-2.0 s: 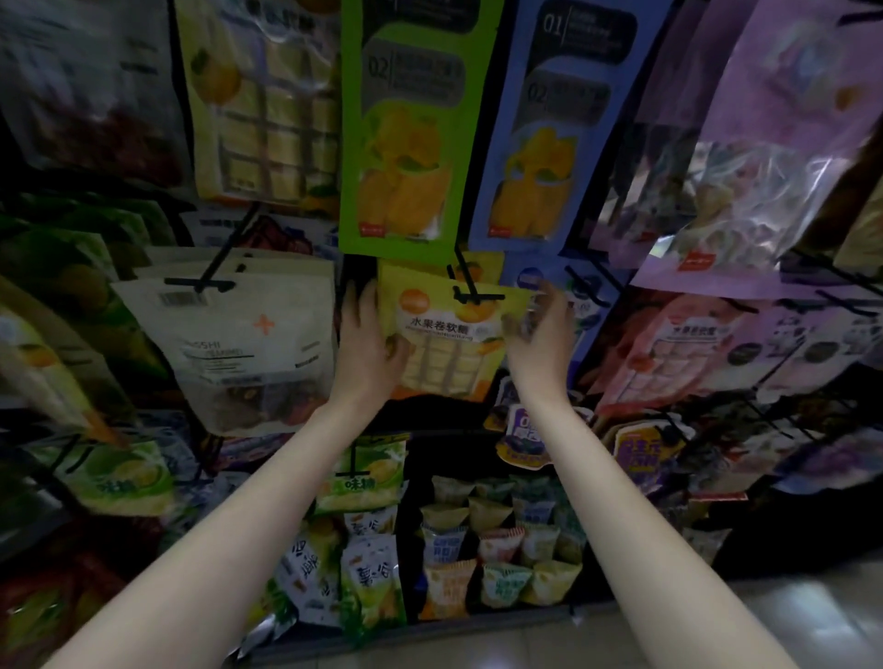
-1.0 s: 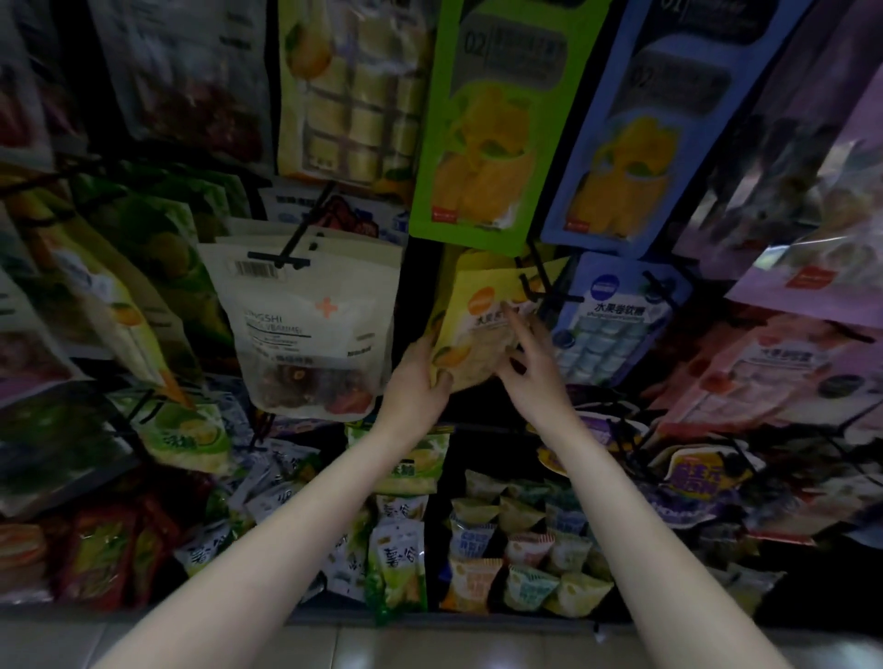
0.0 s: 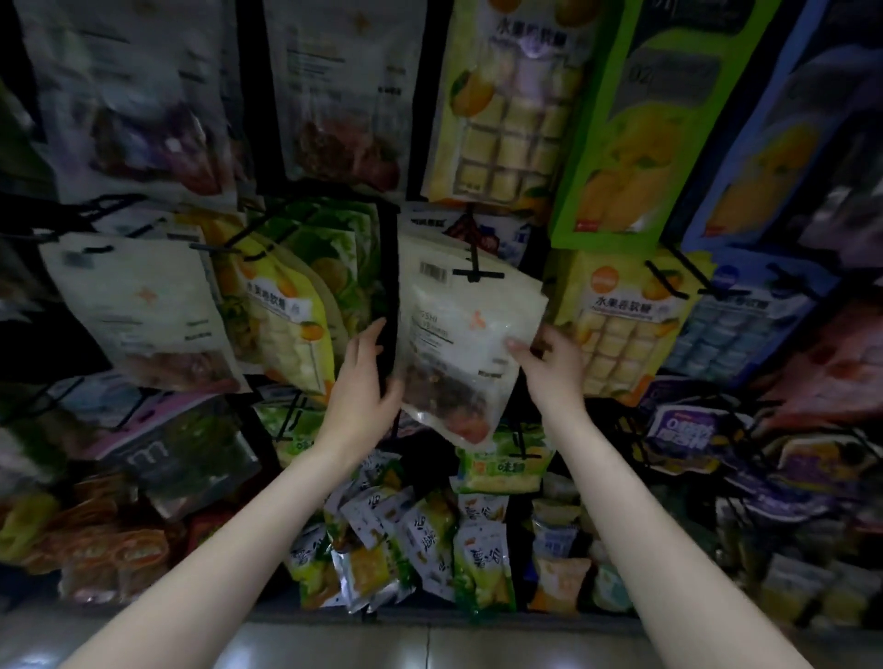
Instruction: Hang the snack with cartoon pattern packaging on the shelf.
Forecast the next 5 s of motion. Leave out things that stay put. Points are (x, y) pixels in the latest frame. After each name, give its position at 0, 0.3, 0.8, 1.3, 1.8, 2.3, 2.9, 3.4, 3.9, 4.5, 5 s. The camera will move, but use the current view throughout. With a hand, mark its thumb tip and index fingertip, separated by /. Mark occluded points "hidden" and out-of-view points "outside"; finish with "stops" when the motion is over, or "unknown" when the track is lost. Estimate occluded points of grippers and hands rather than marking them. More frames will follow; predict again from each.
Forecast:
white bag of dark dried plums: (462, 345) (434, 402) (284, 245) outside (6, 101) (83, 96) (89, 69) stops
white bag of red dried plums: (149, 317) (149, 317) (149, 317) (149, 317) (149, 317) (149, 317) (149, 317) (154, 322) (162, 388) (246, 157) (268, 118)
left hand: (401, 368)/(381, 313) (400, 390)/(384, 309) (260, 241)/(176, 85) outside outside (34, 91)/outside (92, 198)/(103, 162) (16, 284)/(24, 213) outside/(15, 233) (157, 104)/outside (186, 1)/outside
right hand: (507, 331)/(514, 332) (478, 367)/(484, 374) (356, 125)/(384, 62) outside outside outside (115, 153)/(107, 114) (148, 263)/(143, 219) (105, 289)/(101, 294) outside (288, 44)/outside

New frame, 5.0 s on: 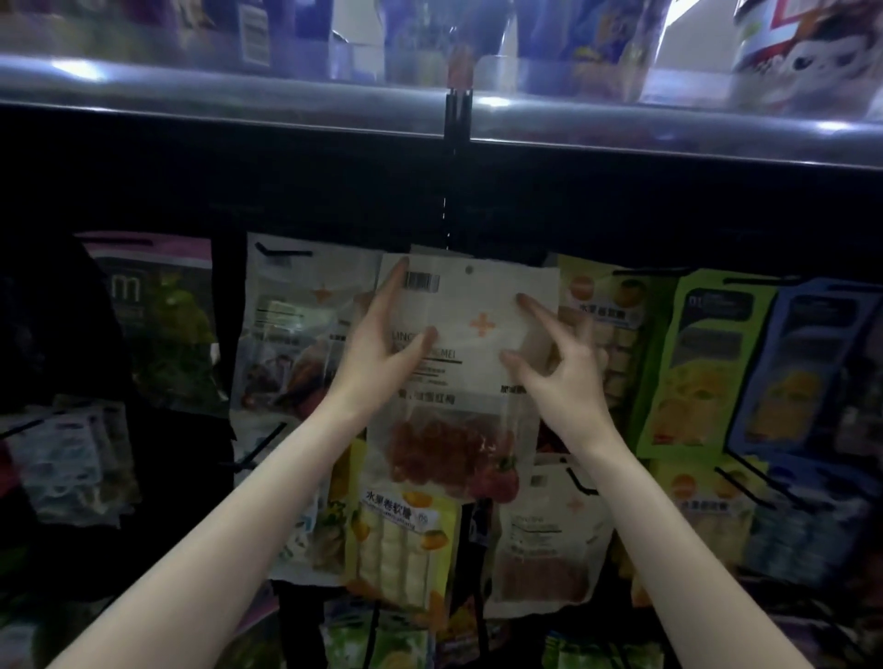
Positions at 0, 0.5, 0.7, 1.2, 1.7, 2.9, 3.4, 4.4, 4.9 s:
white bag of red dried plums: (455, 379) (483, 369) (477, 368) (471, 362) (460, 347) (451, 326) stops
yellow mango candy bag: (607, 324) (607, 324) (607, 324) (607, 324) (607, 324) (615, 341) (615, 345) (613, 342) (620, 339)
left hand: (436, 325)/(405, 254) (455, 307)/(461, 249) (482, 307)/(482, 247) (484, 304)/(486, 256) (461, 360)/(467, 324) (416, 417)/(422, 370) (396, 439)/(405, 394) (504, 386)/(507, 341) (482, 407)/(480, 358)
right hand: (499, 349)/(514, 292) (522, 335)/(548, 278) (528, 322)/(542, 278) (529, 315)/(539, 273) (484, 344)/(508, 299) (567, 402)/(555, 372) (586, 400)/(578, 355) (570, 356)/(586, 356) (596, 381)/(610, 369)

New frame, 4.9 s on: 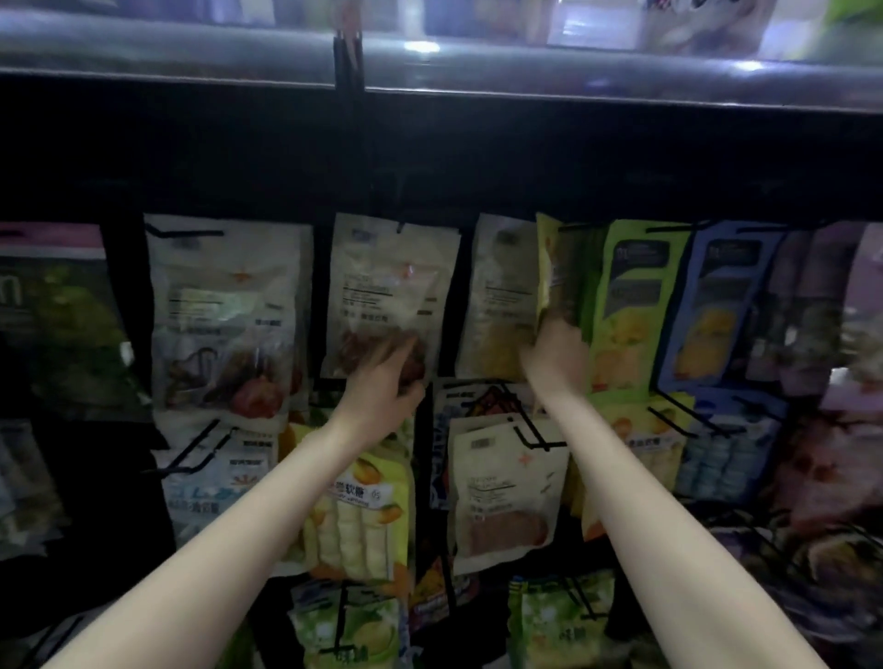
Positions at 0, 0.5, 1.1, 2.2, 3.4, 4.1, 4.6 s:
yellow mango candy bag: (555, 297) (544, 312) (572, 326) (773, 576) (656, 467) (655, 453) (655, 453)
left hand: (422, 378)/(416, 329) (519, 287)/(547, 303) (554, 326)/(560, 291) (715, 547)/(724, 473) (630, 519)/(620, 461) (557, 629)/(540, 572) (549, 652)/(530, 597)
right hand: (533, 340)/(546, 326) (523, 344)/(536, 308) (608, 331)/(638, 280) (773, 563)/(764, 476) (709, 501)/(692, 456) (617, 609)/(587, 572) (606, 611)/(597, 607)

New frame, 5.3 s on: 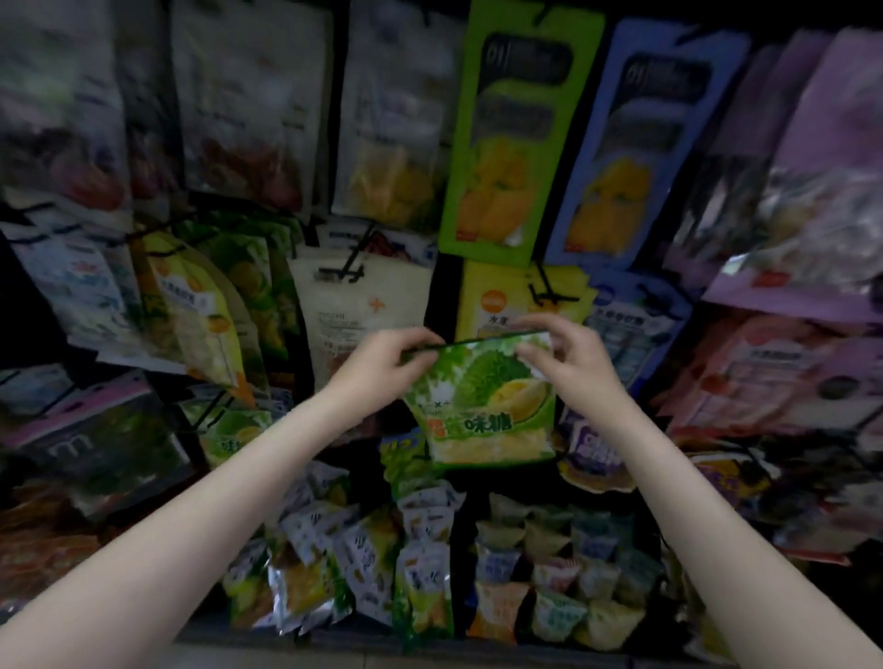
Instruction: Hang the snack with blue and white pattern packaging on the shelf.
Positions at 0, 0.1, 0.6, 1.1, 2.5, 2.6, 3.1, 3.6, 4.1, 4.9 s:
green durian candy bag: (483, 400) (489, 370) (444, 349) (437, 424) (235, 348) (238, 347) (209, 362) (189, 328) (194, 318) (210, 321)
yellow mango candy bag: (200, 314) (200, 314) (200, 314) (200, 314) (165, 322) (160, 327) (55, 414) outside outside outside
left hand: (436, 349)/(449, 347) (444, 305)/(459, 300) (368, 260)/(379, 250) (354, 368)/(361, 364) (160, 246)/(163, 246) (154, 250)/(161, 245) (75, 333)/(55, 331) outside outside outside
right hand: (512, 336)/(502, 318) (530, 295)/(533, 258) (461, 339)/(477, 277) (453, 385)/(449, 348) (255, 300)/(256, 332) (265, 296)/(253, 328) (234, 291)/(214, 314) (189, 261)/(212, 260) (194, 263)/(205, 270) (207, 270)/(219, 268)

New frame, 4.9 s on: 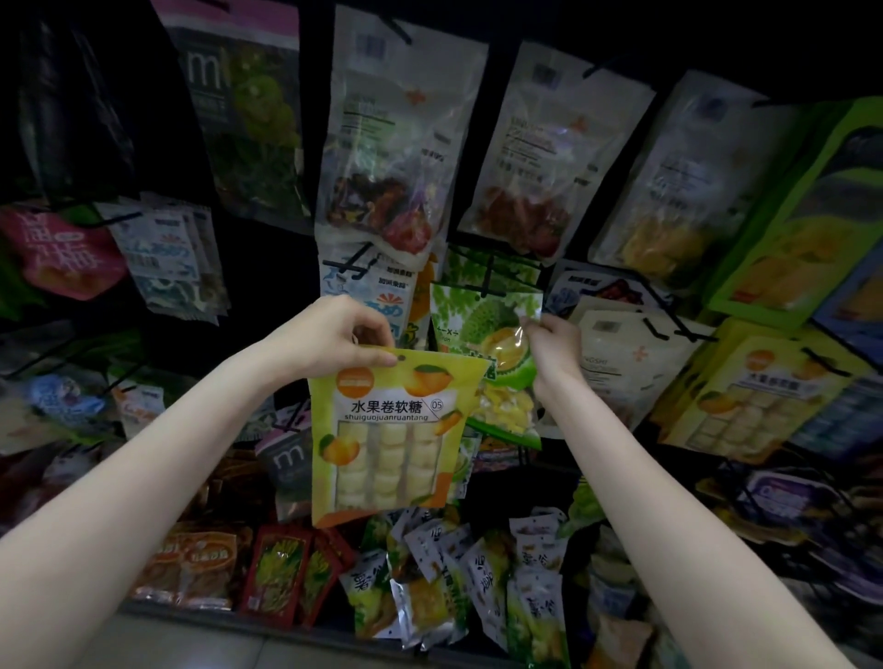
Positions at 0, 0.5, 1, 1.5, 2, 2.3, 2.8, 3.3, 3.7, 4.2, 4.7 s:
green durian candy bag: (490, 359) (493, 358) (485, 339) stops
yellow mango candy bag: (389, 432) (387, 421) (422, 425) (509, 444) (612, 461) (745, 506) (829, 438) (831, 434) (800, 428) (812, 413) (812, 413)
white dried pineapple bag: hidden hidden (520, 401) (640, 477) (776, 481) outside outside outside outside outside (851, 266)
left hand: (401, 361)/(390, 360) (404, 353)/(395, 352) (442, 358)/(446, 354) (510, 357)/(517, 353) (632, 395)/(631, 389) (766, 432)/(757, 427) (851, 371)/(822, 365) (844, 373)/(842, 365) (808, 354)/(804, 341) outside outside/(856, 85)
right hand: (525, 317)/(520, 312) (530, 307)/(529, 296) (507, 397)/(487, 384) (684, 409)/(670, 413) (827, 419)/(814, 421) outside outside outside outside outside outside

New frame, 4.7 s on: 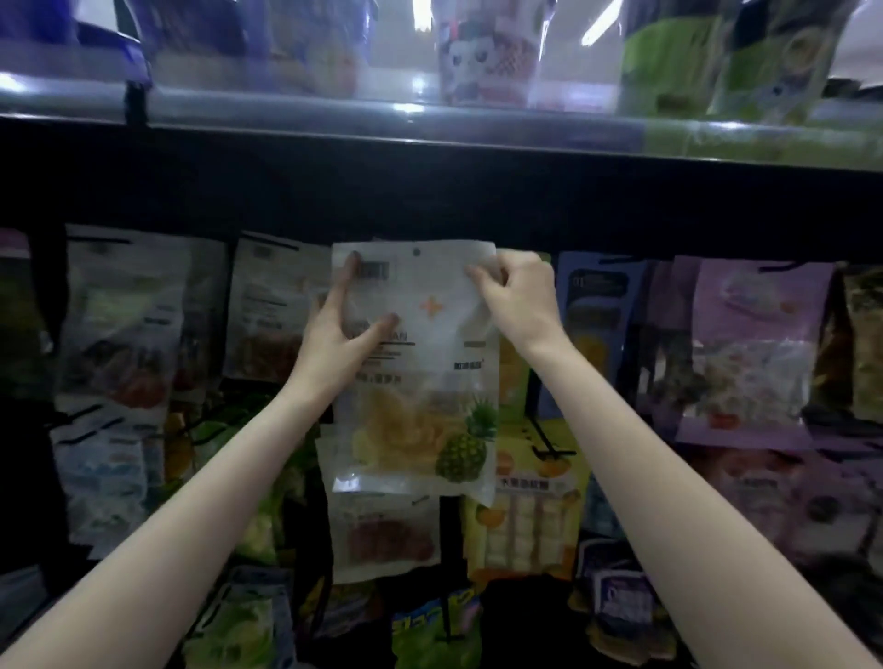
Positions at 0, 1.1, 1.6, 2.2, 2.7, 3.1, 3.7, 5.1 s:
white dried pineapple bag: (417, 370) (412, 328) (411, 316) stops
white bag of red dried plums: (384, 524) (384, 524) (381, 508) (343, 535) (270, 506) (307, 508) (237, 340) (293, 328)
left hand: (397, 313)/(357, 249) (406, 377)/(414, 362) (334, 446)/(342, 442) (300, 432)/(310, 426) (204, 369)/(214, 366) (194, 406)/(184, 362) (183, 265)/(171, 213) (227, 381)/(242, 341)
right hand: (469, 263)/(478, 292) (461, 403)/(453, 378) (424, 465)/(410, 410) (393, 419)/(385, 418) (323, 427)/(321, 362) (328, 400)/(295, 381) (250, 270)/(254, 221) (291, 341)/(301, 268)

